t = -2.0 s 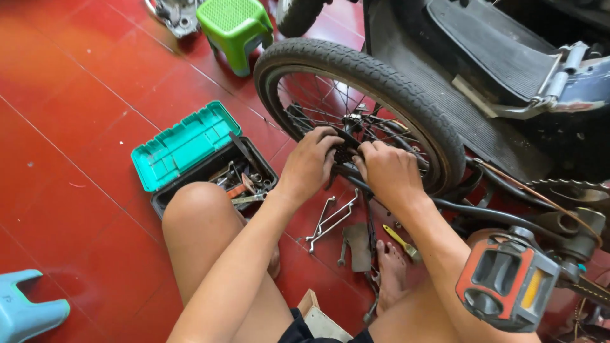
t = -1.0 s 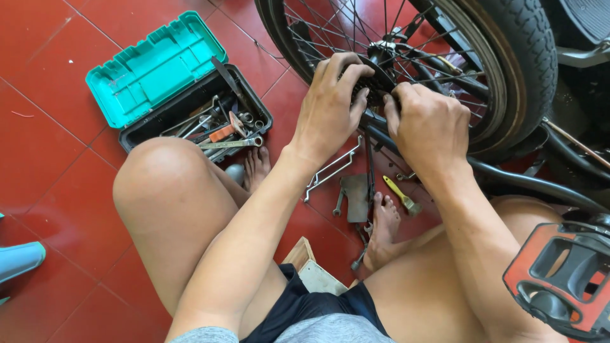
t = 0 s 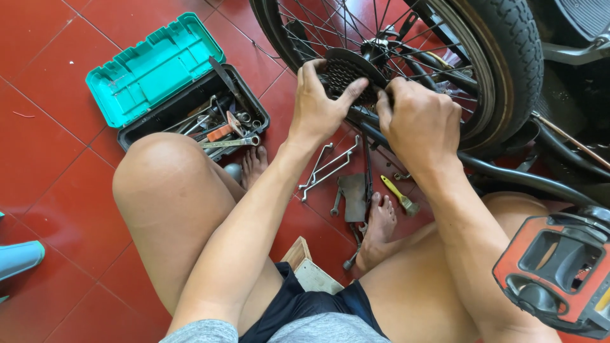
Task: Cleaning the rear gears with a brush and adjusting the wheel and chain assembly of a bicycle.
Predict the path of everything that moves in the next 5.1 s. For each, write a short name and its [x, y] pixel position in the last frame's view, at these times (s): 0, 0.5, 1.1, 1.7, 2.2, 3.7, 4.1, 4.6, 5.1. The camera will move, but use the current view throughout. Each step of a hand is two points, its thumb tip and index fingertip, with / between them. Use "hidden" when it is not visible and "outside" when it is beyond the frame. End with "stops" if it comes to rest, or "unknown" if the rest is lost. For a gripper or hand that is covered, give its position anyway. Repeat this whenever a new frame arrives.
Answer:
black bicycle gear cassette: [349, 79] [350, 79] [357, 81] [355, 80] [361, 83] [356, 78] stops
left hand: [362, 84]/[323, 63] [374, 83]/[328, 62] [350, 69]/[328, 76] [371, 77]/[331, 60] [348, 66]/[332, 78] [374, 77]/[334, 63] [373, 77]/[334, 62] stops

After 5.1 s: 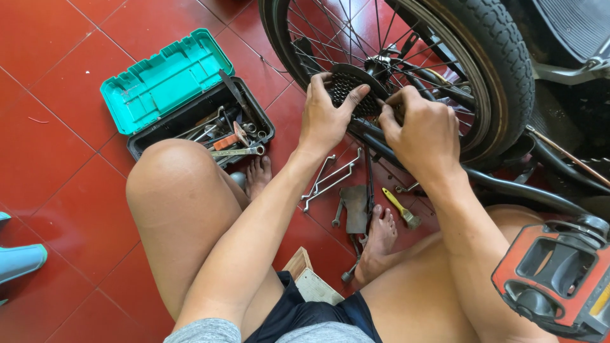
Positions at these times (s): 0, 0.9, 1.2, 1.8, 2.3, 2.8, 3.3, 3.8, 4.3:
left hand: [367, 88]/[333, 76] [369, 88]/[333, 76] [368, 87]/[333, 76] [368, 89]/[334, 77] [371, 100]/[333, 78] [364, 92]/[336, 88] [371, 93]/[330, 83] [373, 95]/[331, 76] [364, 92]/[332, 81]

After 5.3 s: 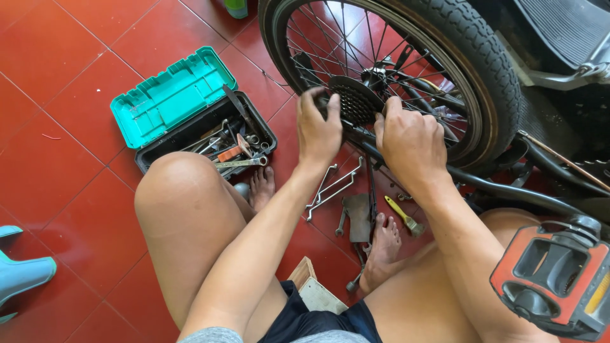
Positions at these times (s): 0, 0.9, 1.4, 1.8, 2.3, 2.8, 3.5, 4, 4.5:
left hand: [338, 97]/[324, 90] [367, 106]/[340, 90] [358, 103]/[335, 89] [362, 108]/[339, 88] [341, 98]/[330, 103] [346, 94]/[328, 100] [367, 112]/[331, 92] [355, 97]/[333, 100] [344, 94]/[333, 104]

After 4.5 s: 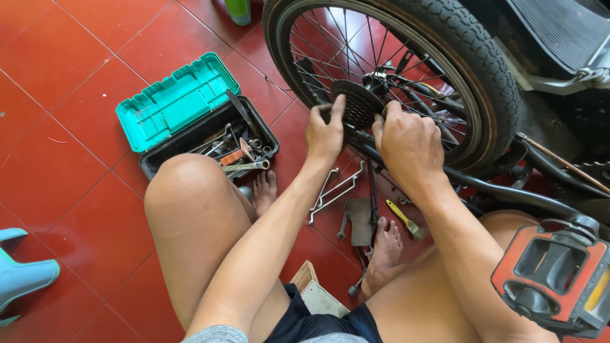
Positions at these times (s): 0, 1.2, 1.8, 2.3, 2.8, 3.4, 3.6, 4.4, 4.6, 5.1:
black bicycle gear cassette: [356, 107] [352, 104] [351, 103] [350, 103] [351, 103] [355, 107] [349, 105] [350, 107] [355, 108] [369, 105]
left hand: [343, 97]/[333, 107] [371, 107]/[333, 104] [367, 102]/[330, 97] [370, 105]/[332, 94] [365, 102]/[330, 94] [341, 93]/[335, 116] [368, 107]/[328, 91] [367, 111]/[329, 95] [341, 97]/[329, 111] [349, 107]/[364, 91]

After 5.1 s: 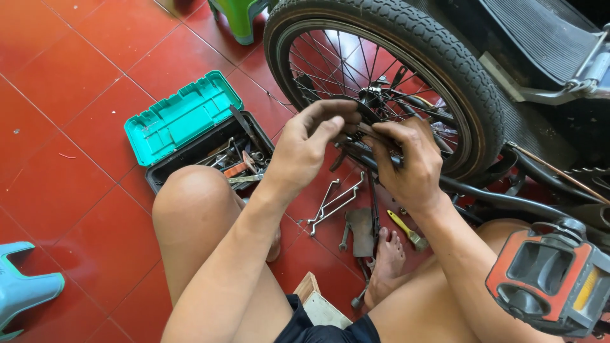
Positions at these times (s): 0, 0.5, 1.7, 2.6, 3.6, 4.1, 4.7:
left hand: [340, 119]/[354, 103] [370, 130]/[369, 117] [348, 151]/[346, 102] [347, 138]/[329, 104] [366, 115]/[331, 105] [331, 102]/[328, 125] [352, 107]/[329, 109]
right hand: [367, 134]/[375, 121] [376, 132]/[379, 123] [381, 131]/[386, 128] stops

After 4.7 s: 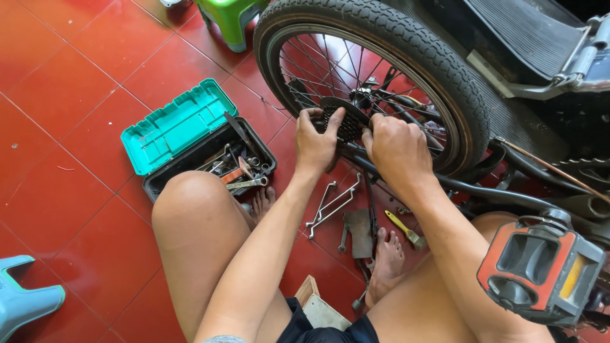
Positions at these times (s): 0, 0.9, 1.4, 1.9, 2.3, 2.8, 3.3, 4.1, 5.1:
left hand: [343, 110]/[322, 112] [357, 118]/[322, 110] [344, 108]/[320, 103] [348, 109]/[319, 106] [333, 108]/[322, 116] [330, 106]/[322, 117] [339, 107]/[321, 106] [322, 111]/[315, 109] [321, 110]/[320, 119]

